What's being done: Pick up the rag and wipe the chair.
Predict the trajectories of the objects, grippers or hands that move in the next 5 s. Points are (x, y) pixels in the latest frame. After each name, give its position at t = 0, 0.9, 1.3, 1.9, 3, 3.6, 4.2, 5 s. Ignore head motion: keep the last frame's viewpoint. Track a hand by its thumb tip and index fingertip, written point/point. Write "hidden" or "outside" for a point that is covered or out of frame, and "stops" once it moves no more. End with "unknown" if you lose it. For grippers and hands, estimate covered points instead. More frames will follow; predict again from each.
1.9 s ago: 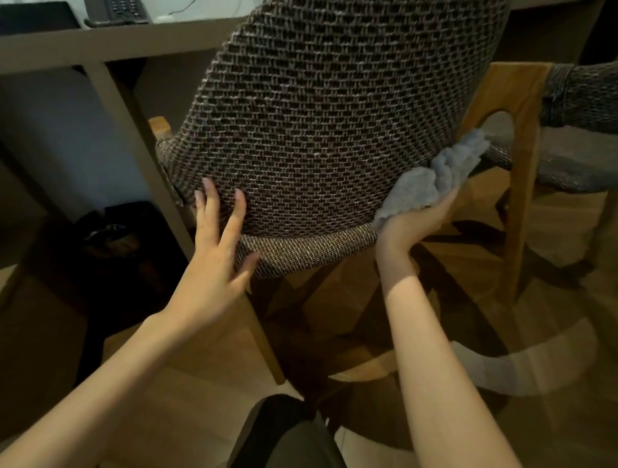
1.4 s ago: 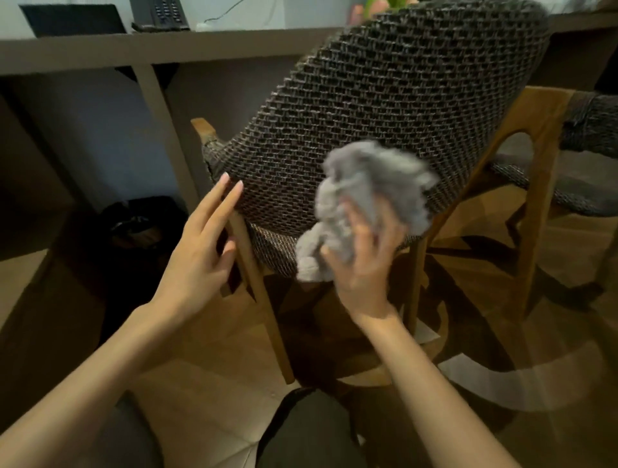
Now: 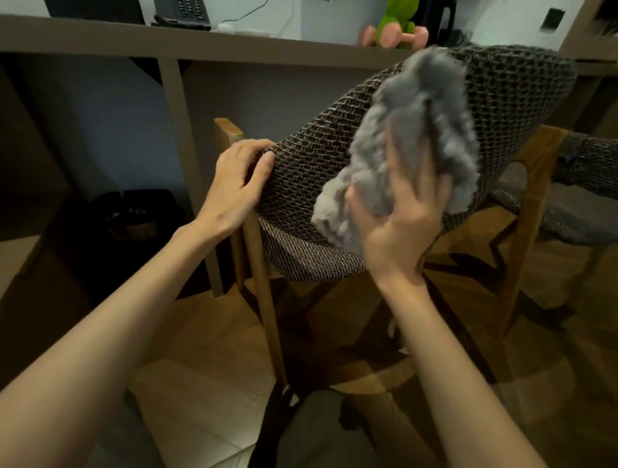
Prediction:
grey fluffy rag: (406, 150) (370, 243) (359, 137) (309, 112) (260, 251) (256, 239) (254, 306) (247, 279)
left hand: (267, 152)/(275, 145) (266, 162)/(274, 145) (250, 203)/(234, 167) (237, 208)/(220, 173) (205, 256)/(198, 225) (205, 271)/(214, 253) (237, 301)/(242, 289) (215, 264)/(205, 255)
right hand: (358, 171)/(396, 133) (349, 254)/(355, 230) (317, 192)/(321, 147) (284, 157)/(273, 119) (250, 279)/(250, 248) (235, 255)/(250, 229) (245, 304)/(273, 290) (267, 295)/(275, 290)

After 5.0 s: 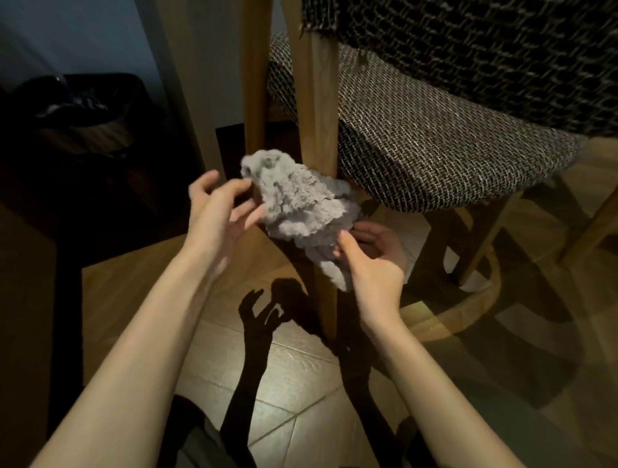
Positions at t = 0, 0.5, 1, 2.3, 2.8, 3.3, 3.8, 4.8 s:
grey fluffy rag: (304, 207) (317, 213) (322, 253) (321, 198) (316, 116) (321, 263) (391, 233) (500, 181)
left hand: (247, 183)/(223, 170) (325, 206)/(287, 195) (322, 259)/(324, 252) (313, 191)/(313, 176) (298, 104)/(279, 56) (306, 257)/(312, 242) (368, 219)/(373, 209) (493, 196)/(516, 152)
right hand: (340, 232)/(354, 224) (336, 220)/(352, 200) (333, 267)/(326, 268) (334, 207)/(338, 193) (322, 190)/(338, 138) (303, 296)/(316, 272) (404, 266)/(404, 256) (520, 206)/(517, 176)

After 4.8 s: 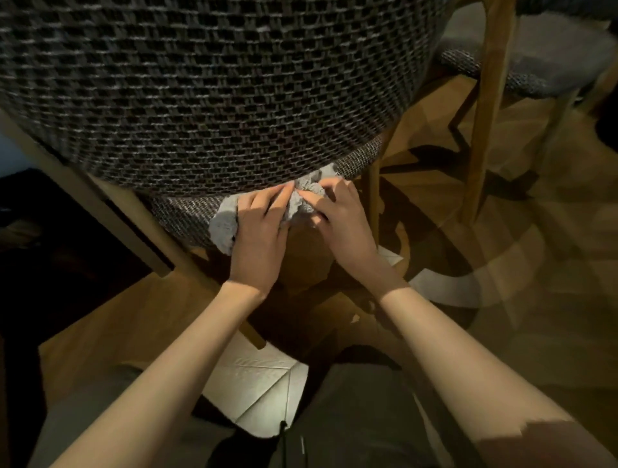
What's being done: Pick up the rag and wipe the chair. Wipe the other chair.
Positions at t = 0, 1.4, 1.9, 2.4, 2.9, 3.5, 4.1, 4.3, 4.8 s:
grey fluffy rag: (290, 203) (196, 229) (196, 235) outside hidden hidden outside outside hidden
woven fabric chair with wooden frame: (241, 135) (241, 135) (241, 135) (241, 135) (241, 135) (241, 135) (261, 138) (258, 141) (184, 204)
left hand: (281, 218)/(285, 182) (173, 253)/(183, 227) (178, 270)/(181, 241) outside unknown
right hand: (319, 214)/(310, 192) (220, 250)/(205, 218) (216, 260)/(208, 232) outside unknown

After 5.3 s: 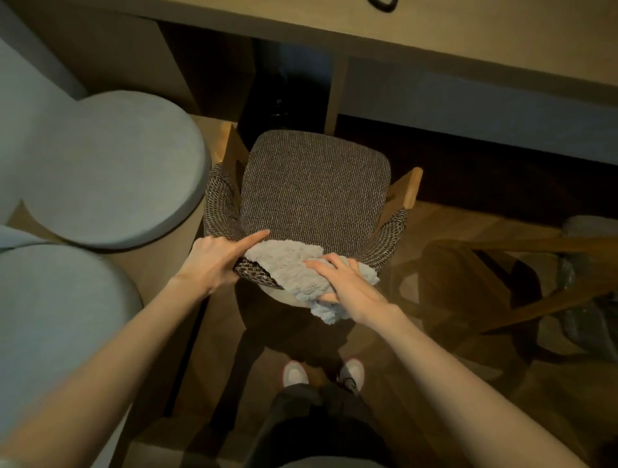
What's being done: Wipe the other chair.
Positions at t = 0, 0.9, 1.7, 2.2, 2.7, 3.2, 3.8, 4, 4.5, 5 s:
grey fluffy rag: (304, 273) (431, 268) (430, 196) (415, 187) (408, 194) (383, 242) (387, 236) (382, 233) (366, 246) (384, 251)
left hand: (248, 262)/(268, 223) (416, 287)/(413, 266) (425, 221)/(414, 214) (411, 210)/(402, 209) (406, 232)/(402, 230) (379, 261)/(370, 259) (383, 244)/(371, 238) (380, 239)/(369, 232) (372, 259)/(367, 251) (380, 266)/(377, 267)
right hand: (321, 292)/(299, 264) (450, 276)/(434, 248) (446, 187)/(441, 182) (416, 188)/(415, 163) (396, 198)/(397, 178) (381, 242)/(391, 215) (392, 235)/(391, 221) (386, 231)/(384, 218) (372, 248)/(367, 238) (389, 240)/(389, 230)

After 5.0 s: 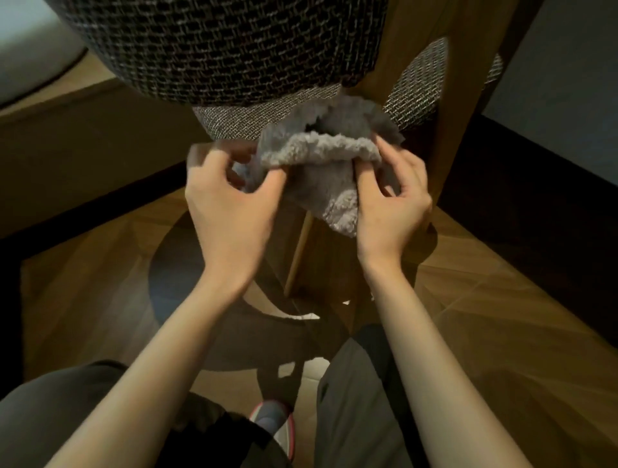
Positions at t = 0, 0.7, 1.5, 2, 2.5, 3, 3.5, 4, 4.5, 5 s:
grey fluffy rag: (323, 159) (327, 212) (303, 249) (297, 280) (302, 262) (341, 206) (481, 115) (461, 113) (433, 174) (415, 219)
left hand: (274, 164)/(262, 157) (298, 205)/(294, 212) (287, 250)/(287, 236) (282, 282)/(283, 267) (298, 275)/(287, 248) (338, 221)/(329, 229) (467, 122)/(432, 114) (459, 126)/(453, 121) (423, 185)/(421, 171) (411, 225)/(400, 221)
right hand: (366, 161)/(381, 137) (355, 204)/(356, 191) (313, 251)/(314, 234) (303, 278)/(302, 269) (309, 266)/(307, 260) (368, 205)/(361, 197) (519, 107)/(528, 87) (479, 106)/(480, 84) (455, 167)/(453, 149) (432, 221)/(425, 218)

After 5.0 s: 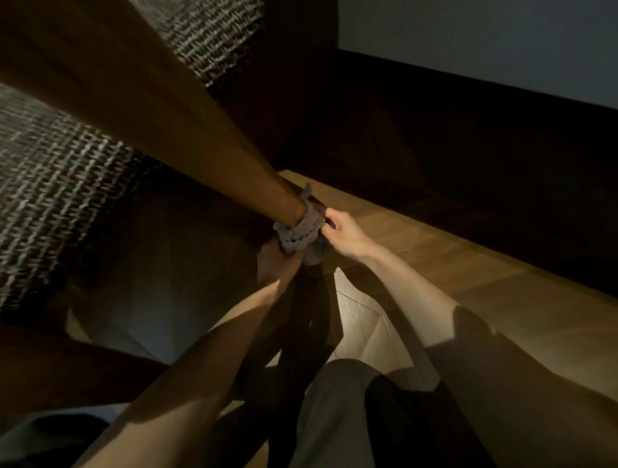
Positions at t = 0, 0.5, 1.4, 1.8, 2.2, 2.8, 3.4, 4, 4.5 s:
grey fluffy rag: (302, 230) (311, 235) (115, 216) (100, 244) (161, 325) hidden hidden hidden hidden
left hand: (300, 239)/(289, 236) (314, 243)/(302, 233) (132, 290)/(124, 258) (101, 316)/(119, 305) (146, 361)/(152, 325) unknown
right hand: (320, 227)/(313, 224) (324, 234)/(315, 221) (158, 182)/(133, 128) (142, 239)/(113, 191) (193, 296)/(174, 294) unknown

